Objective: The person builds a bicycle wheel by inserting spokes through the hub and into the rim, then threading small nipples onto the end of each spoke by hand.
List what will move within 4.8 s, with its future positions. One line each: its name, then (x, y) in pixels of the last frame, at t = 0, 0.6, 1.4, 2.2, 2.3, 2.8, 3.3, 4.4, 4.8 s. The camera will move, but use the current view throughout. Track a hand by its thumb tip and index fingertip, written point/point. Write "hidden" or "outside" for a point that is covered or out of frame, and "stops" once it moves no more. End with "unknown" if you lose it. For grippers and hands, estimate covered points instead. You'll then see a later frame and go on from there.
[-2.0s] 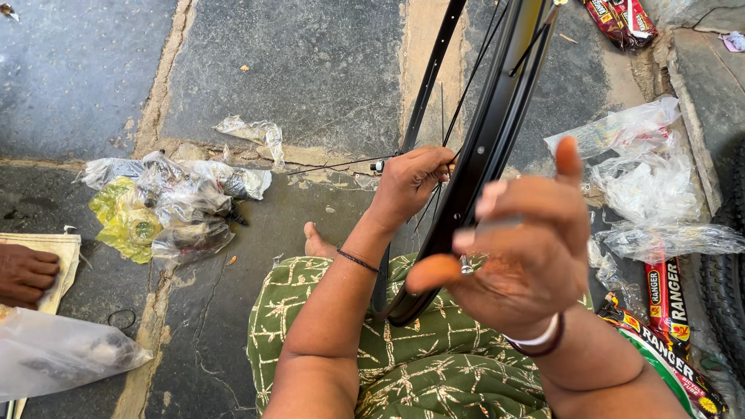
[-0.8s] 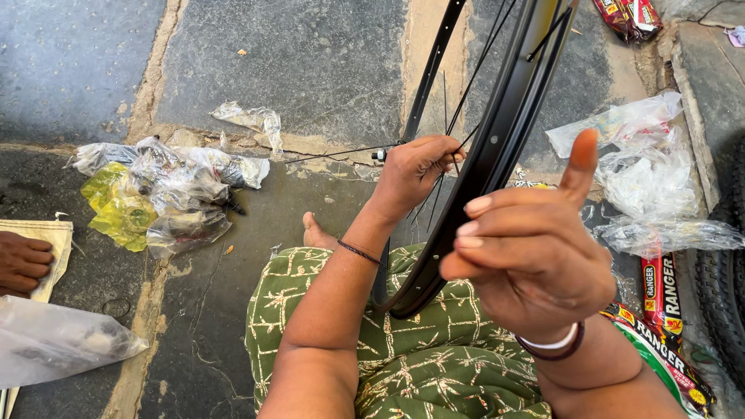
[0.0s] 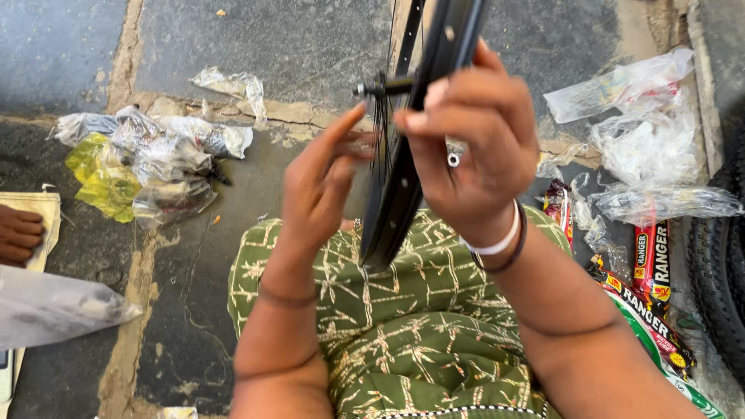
black bicycle wheel with hub and spokes: (417, 105) (385, 95) (355, 83) (405, 60) (405, 61) (363, 77) (361, 77) (389, 68) (391, 64)
left hand: (355, 169)/(351, 118) (370, 147)/(331, 75) (362, 83)/(306, 25) (359, 97)/(363, 82) (370, 96)/(365, 85) (378, 90)/(367, 82) (381, 88)/(369, 77) (387, 89)/(377, 80) (391, 153)/(355, 67)
right hand: (395, 117)/(417, 119) (545, 84)/(547, 77) (445, 45)/(436, 43) (343, 136)/(366, 51) (343, 138)/(368, 59) (377, 122)/(385, 114) (398, 115)/(392, 100) (409, 105)/(401, 104) (411, 75)/(402, 79)

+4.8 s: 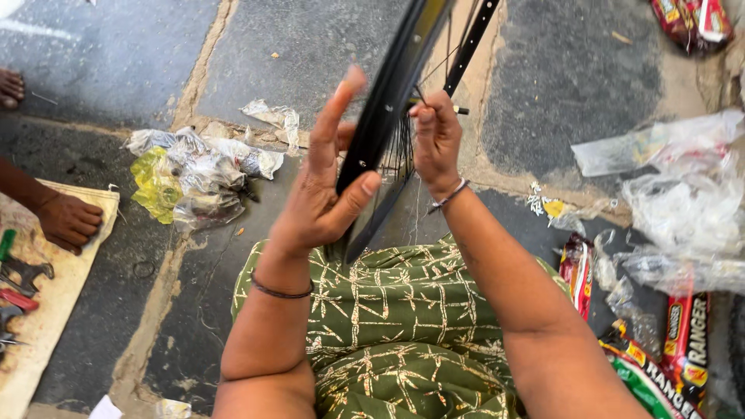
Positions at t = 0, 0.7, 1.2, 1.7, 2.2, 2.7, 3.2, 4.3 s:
black bicycle wheel with hub and spokes: (398, 99) (399, 101) (402, 105) (409, 104) (417, 105) (416, 105) (418, 99) (434, 96)
left hand: (377, 179)/(352, 100) (362, 167)/(360, 170) (363, 176)/(381, 178) (360, 166)/(385, 174) (374, 172)/(378, 174) (377, 186)/(384, 167) (368, 181)/(385, 156) (372, 178)/(390, 161)
right hand: (424, 109)/(417, 113) (421, 110)/(418, 116) (425, 109)/(415, 106) (430, 99)/(424, 103) (425, 105)/(425, 110) (430, 100)/(430, 100) (432, 100)/(429, 101) (435, 107)/(432, 109)

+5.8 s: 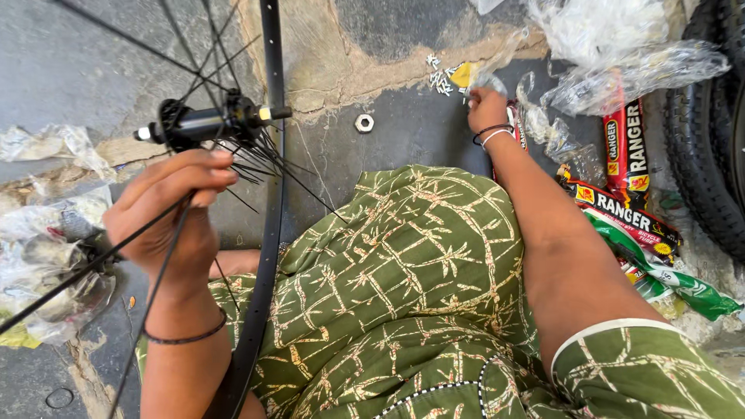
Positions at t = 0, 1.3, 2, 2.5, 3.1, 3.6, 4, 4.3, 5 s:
black bicycle wheel with hub and spokes: (212, 125) (213, 116) (211, 117) (188, 129) (203, 99) (210, 96) (217, 87) (223, 87) (236, 75)
left hand: (221, 184)/(217, 176) (224, 175)/(220, 170) (225, 174)/(218, 167) (231, 149)/(234, 139) (236, 144)/(228, 128) (230, 137)/(221, 109) (232, 129)/(221, 102) (231, 127)/(225, 106) (236, 124)/(232, 105)
right hand: (469, 98)/(467, 88) (453, 88)/(452, 84) (452, 123)/(453, 120) (474, 16)/outside unknown

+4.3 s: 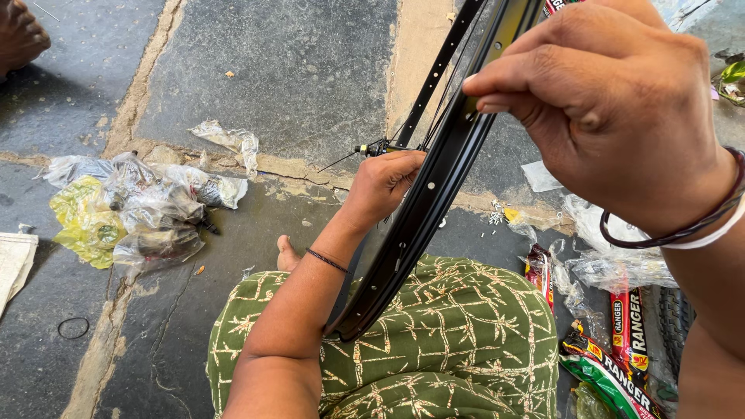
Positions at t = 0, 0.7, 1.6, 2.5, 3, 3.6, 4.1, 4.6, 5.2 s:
black bicycle wheel with hub and spokes: (436, 149) (443, 147) (450, 145) (453, 147) (452, 147) (445, 148) (447, 139) (449, 141) (453, 142)
small silver spoke nipple: (476, 101) (494, 92) (505, 90) (509, 96) (508, 95) (498, 91) (527, 68) (534, 74) (539, 72)
right hand: (488, 93)/(494, 86) (464, 123)/(500, 84) (499, 107)/(495, 84) (477, 120)/(506, 90) (488, 129)/(512, 71) (562, 136)/(553, 117) (532, 259)/(534, 249) (421, 276)/(440, 275) (406, 283)/(415, 279)

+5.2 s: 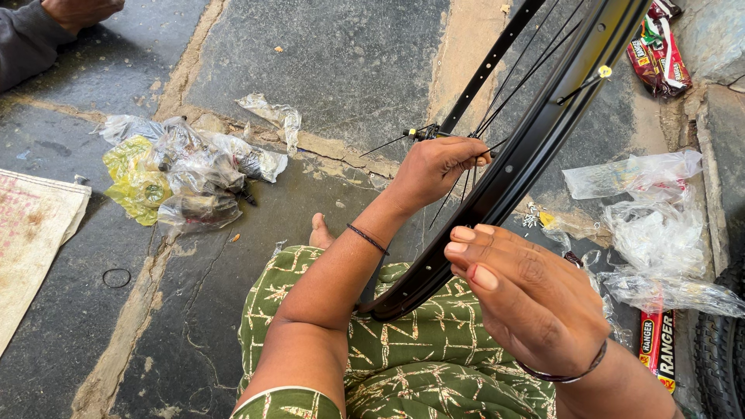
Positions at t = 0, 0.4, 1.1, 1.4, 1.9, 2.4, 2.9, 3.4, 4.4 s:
black bicycle wheel with hub and spokes: (501, 137) (502, 136) (499, 137) (493, 137) (497, 141) (490, 144) (491, 144) (487, 142) (464, 166)
small silver spoke nipple: (604, 72) (616, 77) (601, 78) (595, 78) (598, 86) (583, 85) (582, 86) (536, 87) hidden
left hand: (476, 161)/(487, 150) (478, 162)/(486, 151) (474, 163)/(486, 150) (474, 164)/(484, 150) (480, 165)/(489, 151) (476, 166)/(484, 151) (477, 166)/(484, 151) (464, 163)/(480, 147) (439, 200)/(419, 146)
right hand: (454, 266)/(475, 259) (447, 262)/(456, 253) (425, 270)/(455, 236) (422, 258)/(457, 245) (432, 282)/(460, 250) (437, 296)/(475, 224) (434, 292)/(449, 249) (424, 245)/(451, 236) (416, 271)/(423, 239)

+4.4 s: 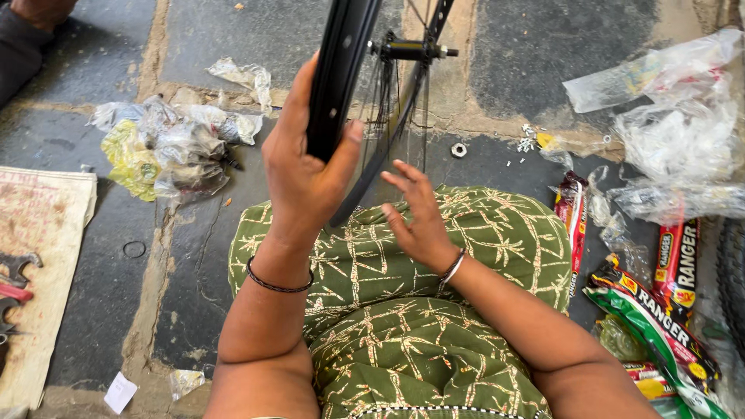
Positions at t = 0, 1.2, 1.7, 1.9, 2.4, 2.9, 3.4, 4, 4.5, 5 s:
black bicycle wheel with hub and spokes: (372, 76) (370, 67) (371, 60) (377, 39) (386, 54) (383, 62) (380, 64) (362, 72) stops
left hand: (356, 121)/(311, 60) (362, 86)/(315, 31) (362, 86)/(312, 30) (356, 77)/(303, 25) (338, 70)/(298, 24) (349, 89)/(352, 78) (361, 79)/(337, 81) (367, 80)/(340, 83) (362, 81)/(337, 86) (359, 86)/(332, 84)
right hand: (385, 207)/(385, 173) (345, 140)/(357, 115) (312, 19)/(313, 22) (333, 118)/(337, 65) (388, 168)/(386, 143) (382, 114)/(377, 57) (349, 154)/(347, 141) (408, 81)/(410, 83) (379, 125)/(383, 119) (386, 153)/(385, 157)

